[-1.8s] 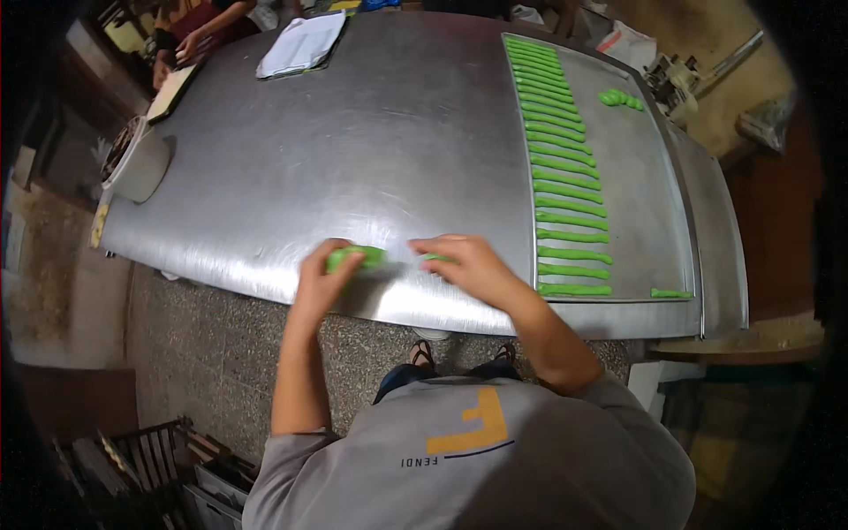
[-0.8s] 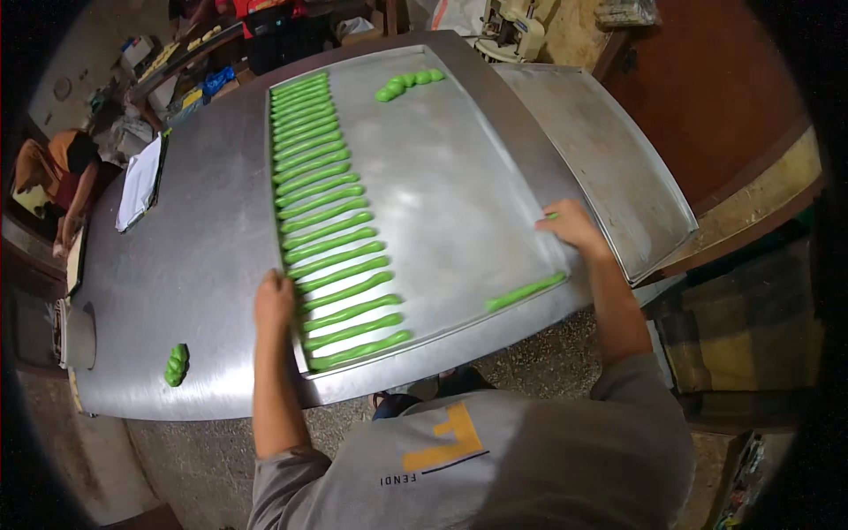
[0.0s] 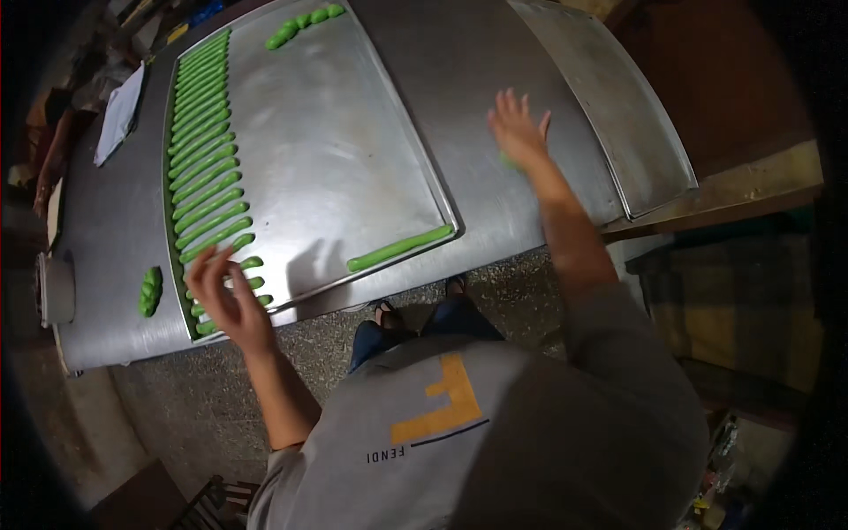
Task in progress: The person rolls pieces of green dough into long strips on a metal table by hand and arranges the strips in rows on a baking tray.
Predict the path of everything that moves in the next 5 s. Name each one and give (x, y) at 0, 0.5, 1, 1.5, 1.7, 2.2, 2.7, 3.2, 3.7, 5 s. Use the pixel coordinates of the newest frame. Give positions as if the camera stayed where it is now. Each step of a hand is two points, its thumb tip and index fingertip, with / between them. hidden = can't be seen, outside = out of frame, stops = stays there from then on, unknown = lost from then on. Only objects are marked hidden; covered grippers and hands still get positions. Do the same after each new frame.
green dough strip: (511, 160) (494, 189) (498, 150) (529, 183) (531, 202) (528, 211) (521, 175) (399, 220) (391, 237) (386, 237)
left hand: (231, 271)/(225, 256) (473, 233)/(483, 215) (491, 166)/(490, 134) (500, 169)/(503, 146) (517, 205)/(506, 169) (513, 220)/(494, 183) (495, 186)/(487, 165) (351, 239)/(347, 228) (349, 256)/(347, 247) (359, 268)/(359, 259)
right hand: (491, 131)/(504, 106) (482, 161)/(482, 126) (509, 135)/(508, 107) (538, 163)/(533, 146) (519, 205)/(516, 168) (535, 223)/(527, 194) (555, 187)/(550, 167) (464, 204)/(462, 193) (431, 222)/(433, 219) (436, 229)/(433, 231)

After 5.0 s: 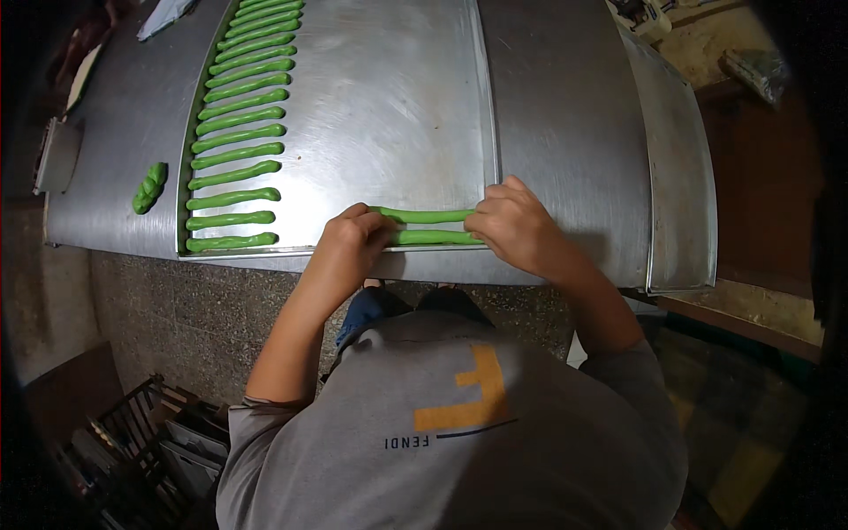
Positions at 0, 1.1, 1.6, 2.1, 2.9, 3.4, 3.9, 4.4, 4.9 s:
lump of green dough: (150, 188) (150, 188) (150, 188) (150, 188) (150, 188) (150, 188) (150, 188) (160, 172) (430, 262)
left hand: (386, 237)/(390, 227) (365, 234)/(361, 230) (380, 221)/(381, 211) (376, 219)/(381, 209) (391, 256)/(390, 234) (373, 233)/(371, 222) (348, 215)/(355, 200) (168, 176)/(155, 165) (441, 269)/(433, 251)
right hand: (481, 230)/(477, 230) (486, 225)/(482, 221) (485, 213)/(485, 208) (485, 215)/(483, 215) (471, 236)/(461, 236) (487, 219)/(483, 221) (488, 209)/(484, 206) (469, 214)/(468, 205) (466, 285)/(449, 241)

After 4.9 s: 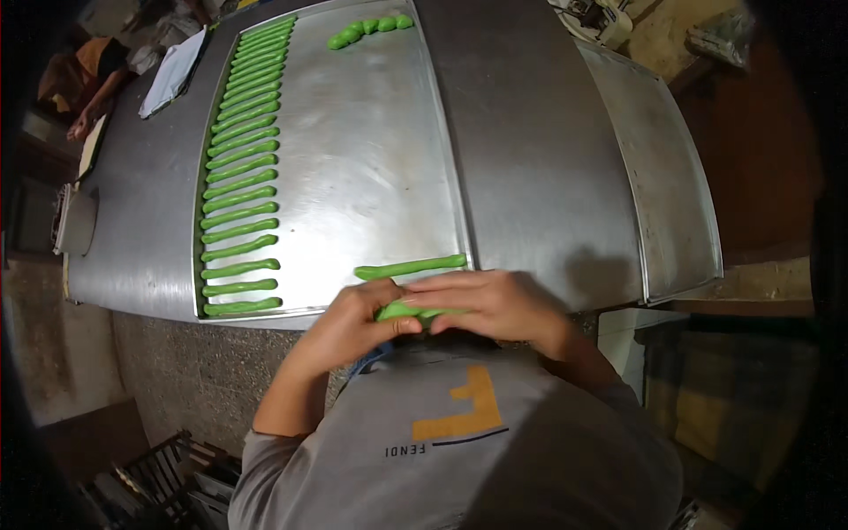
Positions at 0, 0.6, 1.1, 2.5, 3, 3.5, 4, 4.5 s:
lump of green dough: (404, 313) (551, 155) (531, 151) stops
green dough strip: hidden (586, 213) hidden (580, 235) (585, 203) (570, 222) (554, 241) (567, 242)
left hand: (414, 318)/(410, 302) (551, 170)/(545, 130) (425, 303)/(437, 287) (553, 257)/(562, 222) (557, 208)/(560, 198) (555, 247)/(555, 213) (545, 241)/(523, 198) (537, 250)/(533, 223)
right hand: (441, 329)/(414, 294) (592, 212)/(587, 186) (555, 267)/(564, 230) (557, 236)/(558, 204) (599, 218)/(598, 204) (559, 245)/(563, 205) (562, 248)/(562, 213) (591, 238)/(590, 212)

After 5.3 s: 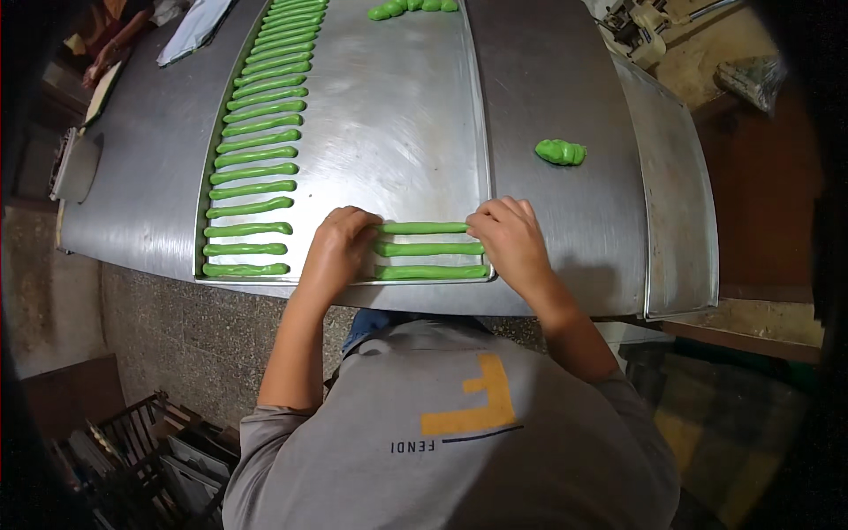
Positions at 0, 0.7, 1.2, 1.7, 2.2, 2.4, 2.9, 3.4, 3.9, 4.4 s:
left hand: (370, 235)/(376, 225) (369, 230)/(374, 218) (380, 254)/(386, 241) (369, 256)/(375, 243) (372, 232)/(376, 213) (378, 235)/(384, 226) (381, 237)/(390, 226) (394, 289)/(389, 277) (372, 247)/(372, 234) (379, 229)/(383, 217)
right hand: (472, 234)/(473, 230) (484, 227)/(478, 226) (480, 250)/(474, 245) (482, 249)/(479, 249) (475, 228)/(469, 226) (470, 231)/(464, 226) (426, 231)/(418, 221) (447, 272)/(438, 266) (476, 231)/(468, 226) (476, 245)/(475, 245)

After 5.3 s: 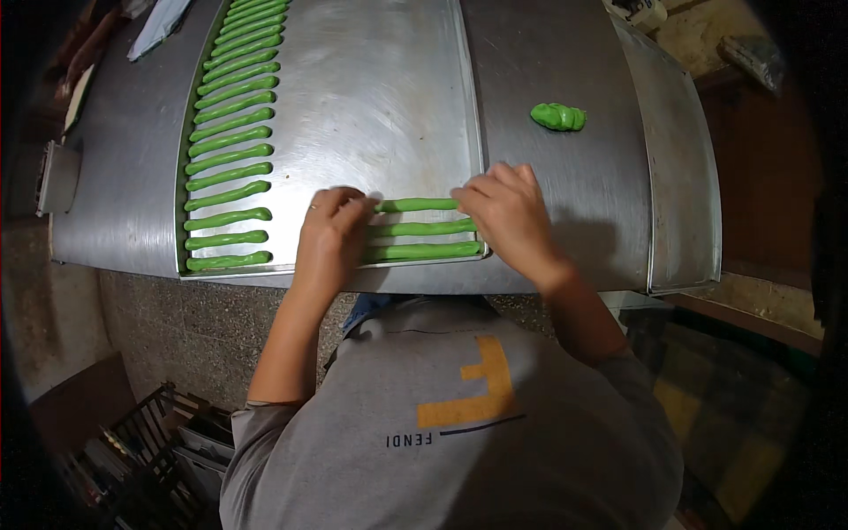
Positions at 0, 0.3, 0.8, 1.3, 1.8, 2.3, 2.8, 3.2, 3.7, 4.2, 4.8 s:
lump of green dough: (558, 117) (558, 117) (562, 123) (594, 218) (544, 117) (536, 119) stops
green dough strip: hidden hidden hidden (696, 236) (606, 198) (604, 172) (602, 171) (592, 189) (584, 172) (587, 175) (577, 216)
left hand: (365, 221)/(373, 206) (351, 202)/(355, 193) (513, 176)/(541, 134) (606, 216)/(599, 202) (560, 183)/(564, 141) (518, 253)/(531, 233) (529, 247)/(534, 224) (524, 241)/(530, 218) (536, 235)/(545, 211) (568, 204)/(584, 166) (540, 211)/(552, 190)
right hand: (467, 212)/(463, 209) (482, 193)/(476, 181) (571, 141)/(567, 120) (694, 242)/(694, 228) (611, 165)/(601, 146) (597, 138)/(607, 114) (595, 137)/(606, 112) (586, 170)/(596, 138) (576, 151)/(585, 121) (585, 133)/(594, 107) (604, 224)/(602, 213)

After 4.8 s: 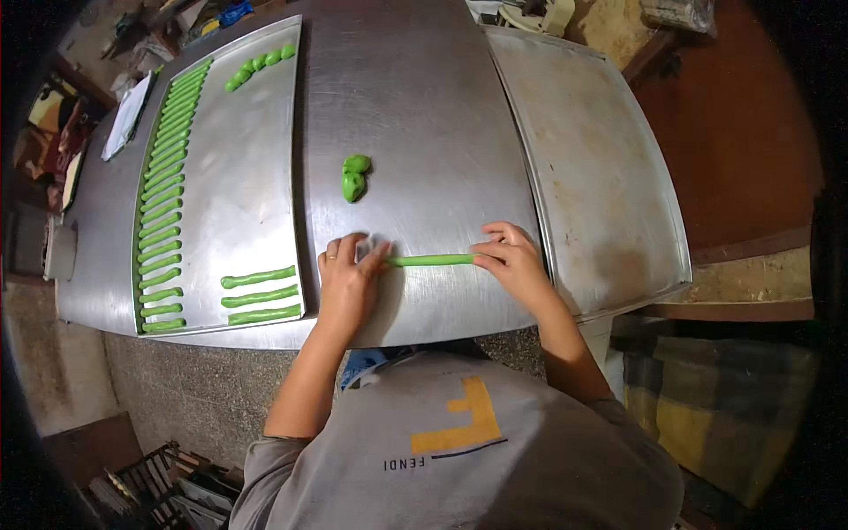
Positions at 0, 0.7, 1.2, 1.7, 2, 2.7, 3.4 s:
green dough strip: (429, 260) (435, 233) (449, 251) (263, 258) stops
left hand: (380, 265)/(386, 241) (430, 236)/(407, 196) (411, 259)/(402, 232) (228, 266)/(227, 259) (232, 272)/(231, 265) (233, 268)/(234, 257) (233, 287)/(233, 277)
right hand: (472, 261)/(470, 248) (446, 241)/(452, 201) (484, 246)/(482, 220) (316, 253)/(317, 243) (298, 259)/(297, 254) stops

